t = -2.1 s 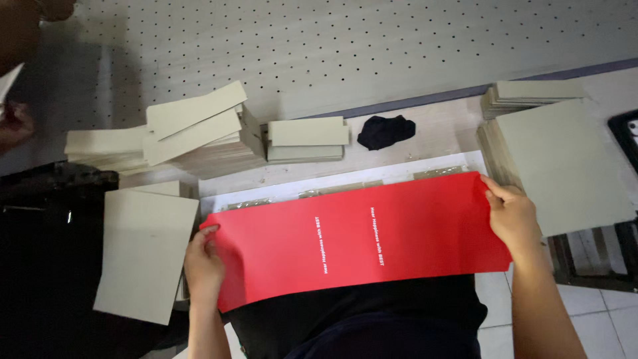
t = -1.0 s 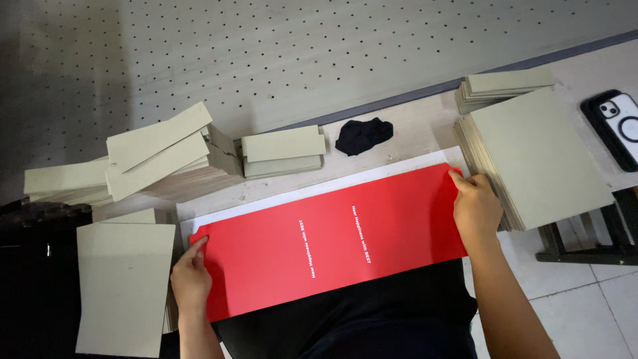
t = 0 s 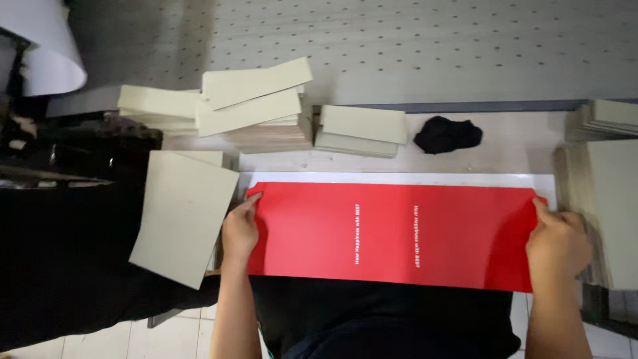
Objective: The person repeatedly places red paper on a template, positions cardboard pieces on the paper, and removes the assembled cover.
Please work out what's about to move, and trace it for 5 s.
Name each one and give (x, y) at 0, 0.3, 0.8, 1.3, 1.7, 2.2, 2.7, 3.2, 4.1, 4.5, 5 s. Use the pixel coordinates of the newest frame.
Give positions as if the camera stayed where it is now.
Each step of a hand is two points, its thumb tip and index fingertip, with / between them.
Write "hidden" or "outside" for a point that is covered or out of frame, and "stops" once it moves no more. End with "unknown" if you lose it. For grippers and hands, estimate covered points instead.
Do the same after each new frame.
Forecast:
left hand: (250, 209)/(260, 194) (248, 210)/(260, 194) (248, 211)/(260, 196) (248, 211)/(260, 196) (250, 212)/(260, 197) (245, 222)/(260, 194) (255, 215)/(258, 195) (333, 207)/(314, 177) (383, 212)/(385, 179) (397, 230)/(398, 201) (291, 232)/(273, 205)
right hand: (545, 216)/(537, 204) (546, 216)/(538, 202) (546, 217)/(541, 202) (551, 221)/(539, 201) (550, 216)/(541, 204) (540, 212)/(532, 206) (531, 201)/(552, 173) (442, 211)/(462, 181) (375, 204)/(400, 168) (372, 263)/(399, 216) (496, 235)/(541, 212)

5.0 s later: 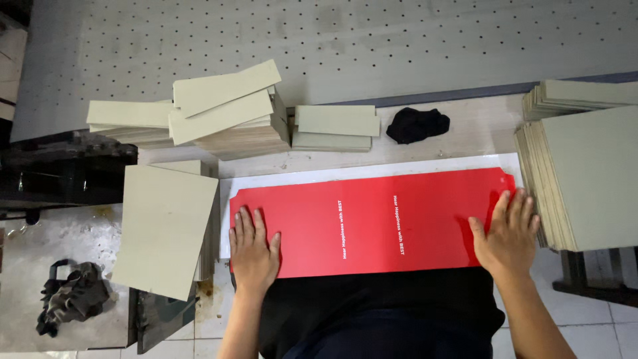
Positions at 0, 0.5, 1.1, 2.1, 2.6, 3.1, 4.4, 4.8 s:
red cover paper with white back: (371, 224) (373, 225) (369, 225) (371, 221) (386, 168) (569, 3) stops
large grey cardboard panel: (596, 177) (596, 177) (596, 177) (596, 177) (596, 177) (596, 177) (495, 203) (459, 230)
left hand: (277, 235)/(257, 210) (362, 201)/(356, 174) (303, 243)/(293, 216) (238, 267)/(238, 256) (190, 205)/(185, 193) outside (335, 245)/(317, 213) (337, 242)/(319, 212)
right hand: (472, 217)/(510, 192) (359, 208)/(380, 175) (421, 238)/(448, 197) (502, 241)/(491, 241) (581, 151)/(602, 133) outside (526, 237)/(492, 221) (489, 254)/(459, 247)

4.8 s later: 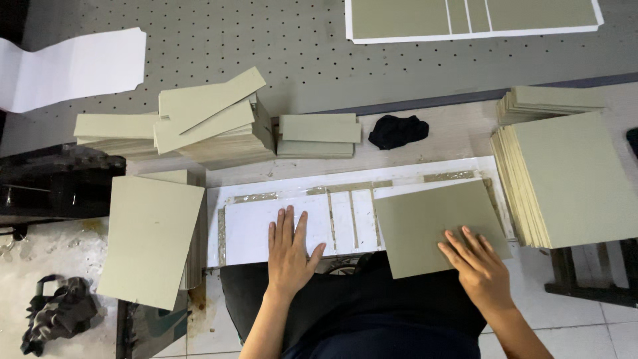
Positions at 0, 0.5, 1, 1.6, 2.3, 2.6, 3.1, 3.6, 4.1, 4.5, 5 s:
large grey cardboard panel: (576, 179) (576, 179) (576, 179) (582, 181) (298, 246) (275, 246) (280, 238) stops
narrow grey cardboard strip: (321, 130) (321, 130) (321, 130) (321, 130) (321, 130) (321, 130) (321, 130) (321, 130) (323, 128) (319, 132) (369, 229)
left hand: (323, 243)/(305, 214) (324, 243)/(305, 214) (323, 243)/(301, 212) (291, 244)/(283, 214) (279, 309)/(259, 281) (299, 290)/(279, 254) (297, 277)/(279, 244) (296, 275)/(278, 241) (272, 264)/(256, 231) (274, 271)/(264, 242) (337, 253)/(338, 232)
right hand: (470, 250)/(442, 244) (462, 244)/(434, 237) (460, 263)/(447, 223) (559, 214)/(564, 185) (315, 283)/(296, 273) (289, 283)/(274, 272) (292, 272)/(278, 262) (303, 282)/(281, 252) (346, 140)/(349, 114) (350, 137)/(352, 135) (379, 259)/(376, 241)

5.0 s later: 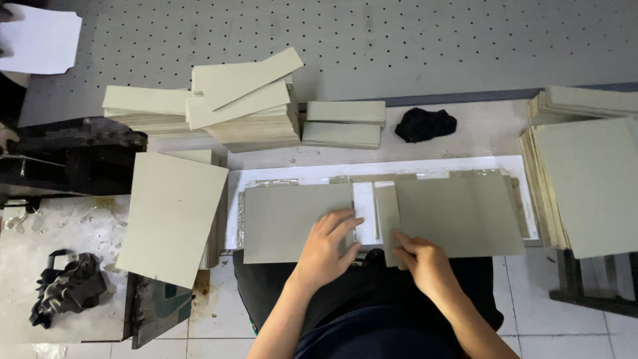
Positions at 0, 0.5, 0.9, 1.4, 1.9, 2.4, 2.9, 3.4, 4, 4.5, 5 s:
narrow grey cardboard strip: (346, 112) (346, 112) (346, 112) (344, 112) (377, 105) (365, 220) stops
left hand: (358, 242)/(362, 221) (387, 221)/(389, 202) (385, 222)/(388, 200) (388, 217)/(387, 196) (341, 237)/(340, 217) (358, 223)/(362, 204) (368, 221)/(369, 199) (369, 218)/(369, 198) (340, 226)/(331, 201) (341, 224)/(330, 201) (344, 268)/(333, 210)
right hand: (396, 252)/(394, 233) (386, 239)/(386, 238) (392, 237)/(395, 237) (366, 124)/(362, 110) (399, 141)/(398, 122) (372, 246)/(369, 230) (370, 237)/(373, 234) (383, 220)/(383, 206) (411, 217)/(428, 184) (407, 217)/(427, 185) (430, 214)/(449, 185)

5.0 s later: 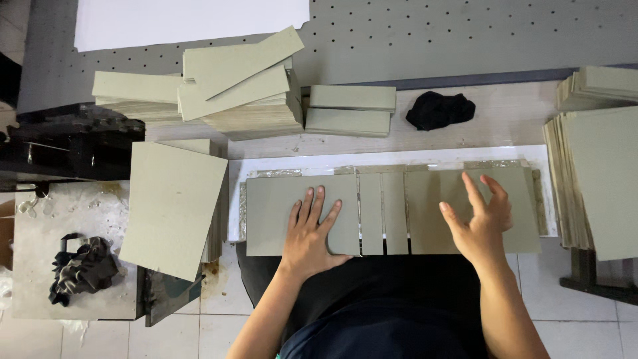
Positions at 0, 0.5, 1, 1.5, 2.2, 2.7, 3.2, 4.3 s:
red cover paper with white back: (192, 20) (192, 20) (192, 20) (192, 20) (192, 20) (192, 20) (192, 20) outside
left hand: (349, 261)/(339, 201) (348, 257)/(341, 201) (342, 257)/(341, 201) (348, 243)/(326, 192) (350, 225)/(344, 192) (360, 221)/(342, 192) (367, 210)/(341, 189) (348, 200)/(329, 195)
right hand: (442, 207)/(464, 177) (432, 216)/(446, 185) (372, 228)/(370, 209) (366, 223)/(373, 205) (373, 212)/(375, 192) (376, 202)/(376, 185) (393, 173)/(412, 132) outside

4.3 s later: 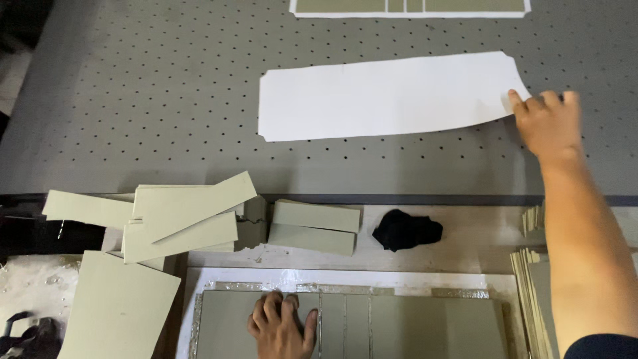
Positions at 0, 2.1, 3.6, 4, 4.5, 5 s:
red cover paper with white back: (389, 97) outside outside outside outside outside
left hand: (315, 312)/(295, 302) (139, 348)/(138, 334) (196, 323)/(214, 290) (200, 331)/(217, 289) (199, 323)/(216, 291) (198, 321)/(217, 289)
right hand: (531, 116)/(513, 89) outside (508, 312)/(499, 292) (513, 302)/(506, 293) (519, 300)/(512, 287) (520, 300)/(512, 287)

